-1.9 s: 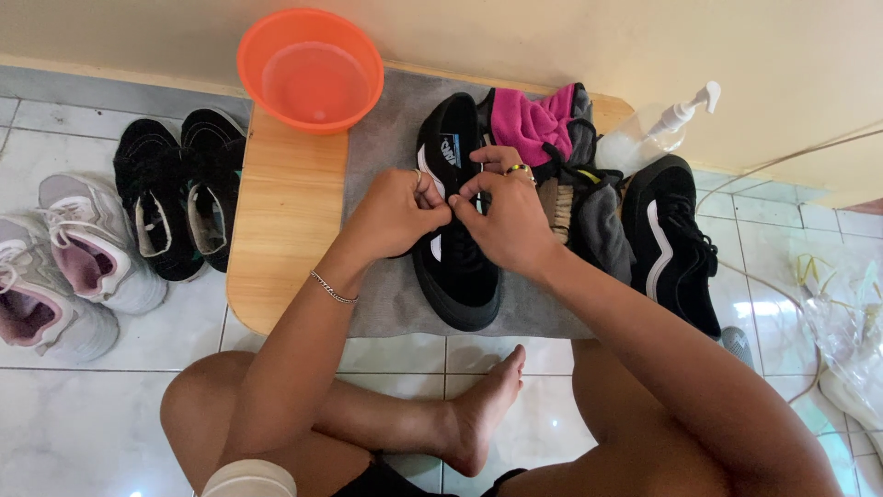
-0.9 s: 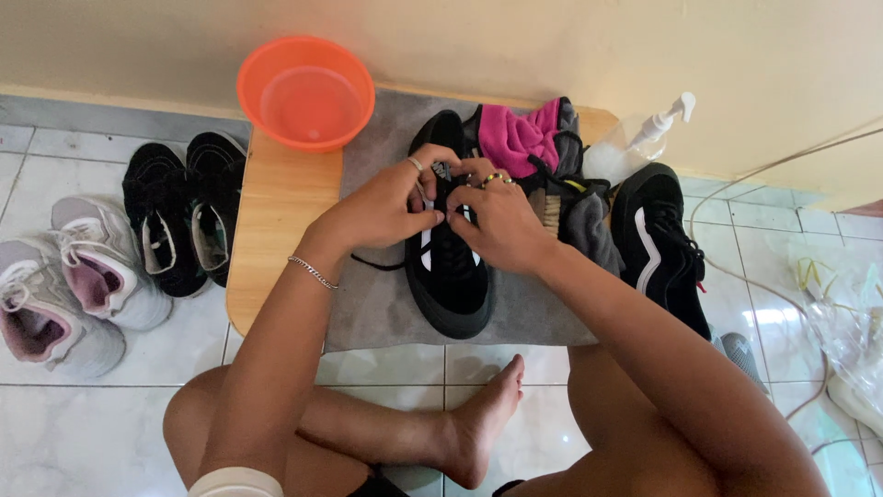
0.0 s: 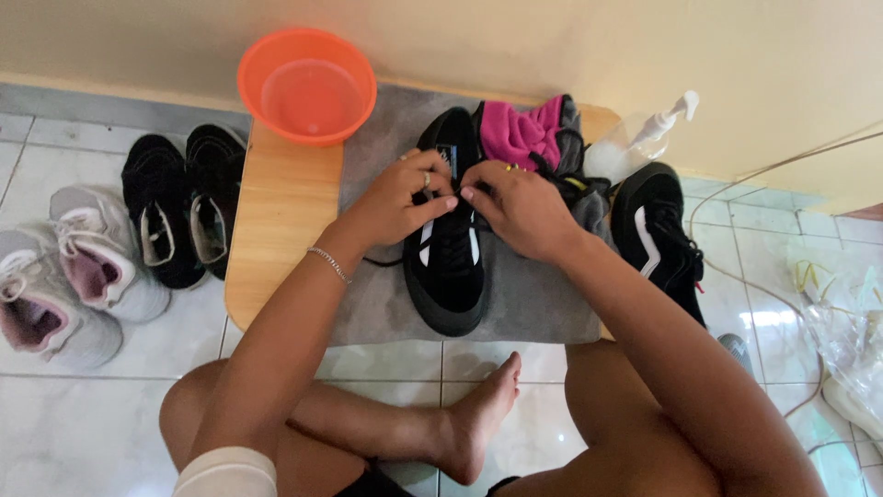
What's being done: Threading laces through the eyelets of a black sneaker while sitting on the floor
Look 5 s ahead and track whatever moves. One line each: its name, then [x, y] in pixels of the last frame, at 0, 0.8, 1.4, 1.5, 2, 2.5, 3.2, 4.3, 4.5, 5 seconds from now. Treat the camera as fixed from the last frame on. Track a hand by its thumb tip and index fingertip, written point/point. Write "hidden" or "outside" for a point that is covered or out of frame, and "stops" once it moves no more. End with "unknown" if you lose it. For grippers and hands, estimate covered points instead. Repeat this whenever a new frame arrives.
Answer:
black shoelace: [458, 202] [458, 198] [458, 195] [460, 195] [458, 198] [457, 195] [588, 132] [488, 179] [472, 192] [464, 204]
left hand: [457, 195]/[446, 206] [456, 192]/[448, 207] [459, 191]/[449, 205] [459, 189]/[451, 205] [459, 193]/[460, 203] [461, 230]/[471, 170] [471, 253]/[492, 184] [475, 209]/[464, 209] [472, 205]/[461, 202] [465, 248]/[472, 164]
right hand: [466, 191]/[465, 184] [468, 183]/[469, 186] [464, 179]/[461, 184] [464, 180]/[460, 184] [462, 199]/[463, 188] [461, 192]/[460, 186] outside [533, 193]/[541, 169] [463, 220]/[475, 209] [459, 197]/[475, 223]

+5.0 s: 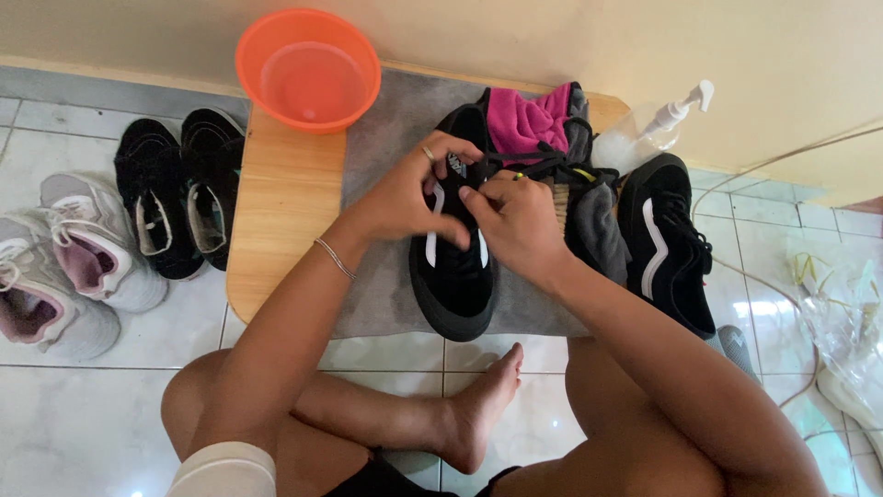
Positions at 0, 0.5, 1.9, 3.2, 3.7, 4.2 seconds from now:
black shoelace: [472, 197] [477, 191] [507, 170] [472, 176] [469, 175] [468, 193]
left hand: [473, 243]/[481, 157] [463, 273]/[483, 167] [459, 200]/[458, 198] [455, 148]/[466, 149] [461, 173]/[458, 139] [459, 180]/[451, 180]
right hand: [467, 190]/[483, 217] [481, 176]/[492, 207] [530, 151]/[527, 143] [487, 207]/[490, 195] [487, 210]/[497, 195] [490, 208]/[515, 199]

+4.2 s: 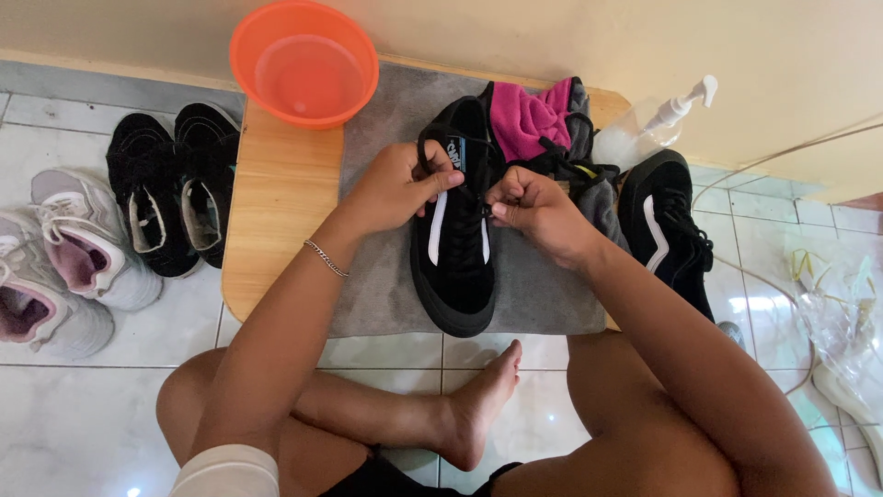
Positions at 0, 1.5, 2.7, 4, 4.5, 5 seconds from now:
black shoelace: [466, 189] [468, 200] [472, 200] [467, 177] [465, 176] [573, 167]
left hand: [457, 176]/[448, 175] [472, 183]/[460, 191] [464, 196]/[460, 192] [460, 164]/[456, 161] [463, 168]/[422, 185] [457, 199]/[454, 192]
right hand: [488, 204]/[513, 196] [479, 202]/[477, 208] [486, 217]/[486, 208] [491, 194]/[479, 169] [462, 197]/[475, 204] [671, 102]/[618, 129]

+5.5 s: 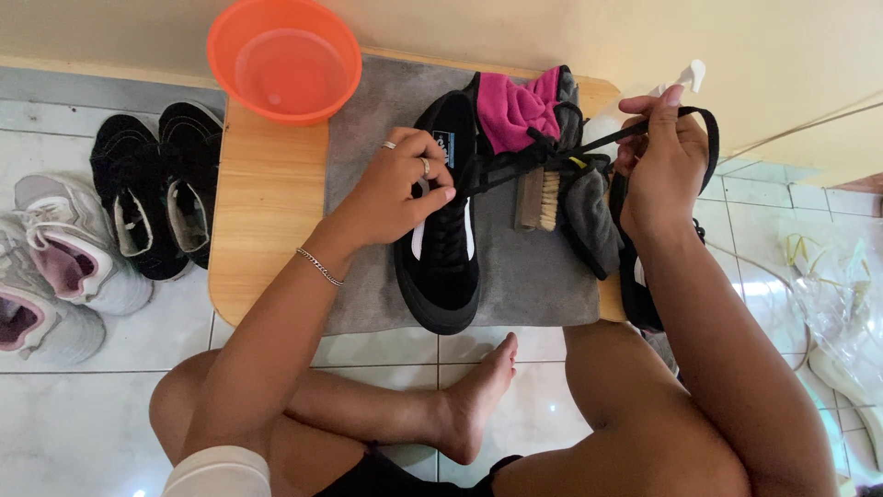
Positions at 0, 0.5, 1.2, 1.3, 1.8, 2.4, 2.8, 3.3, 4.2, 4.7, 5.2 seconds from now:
black shoelace: [552, 159] [501, 153] [465, 192] [464, 194] [474, 189] [538, 125] [464, 191] [451, 190] [446, 195] [451, 199] [444, 212]
left hand: [452, 192]/[447, 194] [437, 213]/[430, 206] [338, 96]/[336, 96] [319, 90]/[325, 88] [446, 167]/[447, 159] [550, 138]/[551, 128] [262, 91]/[254, 65] [118, 118]/[107, 81] [172, 121]/[183, 129] [433, 206]/[427, 218] [404, 199]/[400, 210]
right hand: [678, 89]/[625, 109] [619, 108]/[594, 106] [669, 101]/[636, 98] [676, 99]/[640, 94] [557, 123]/[534, 103] [529, 174]/[540, 82] [675, 91]/[674, 63] [709, 86]/[713, 67] [656, 100]/[654, 110] [479, 193]/[474, 204] [489, 196]/[482, 202]

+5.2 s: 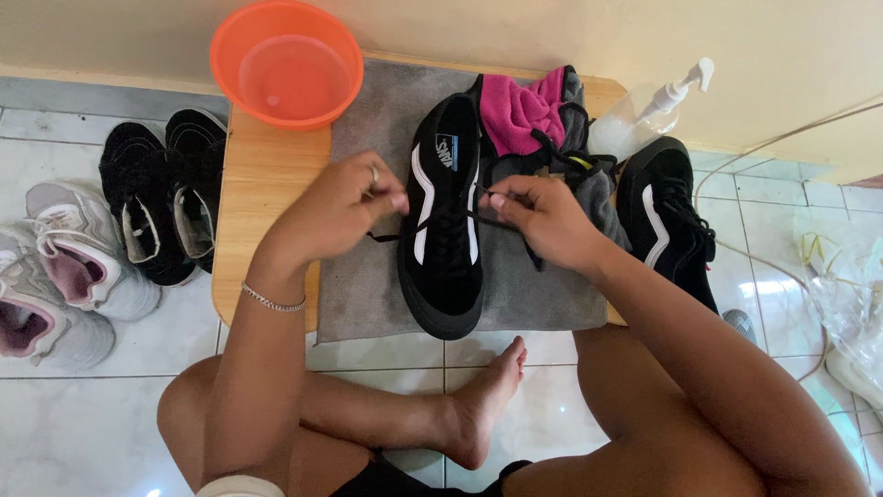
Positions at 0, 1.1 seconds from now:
left hand: [405, 202]/[401, 213] [420, 198]/[423, 198]

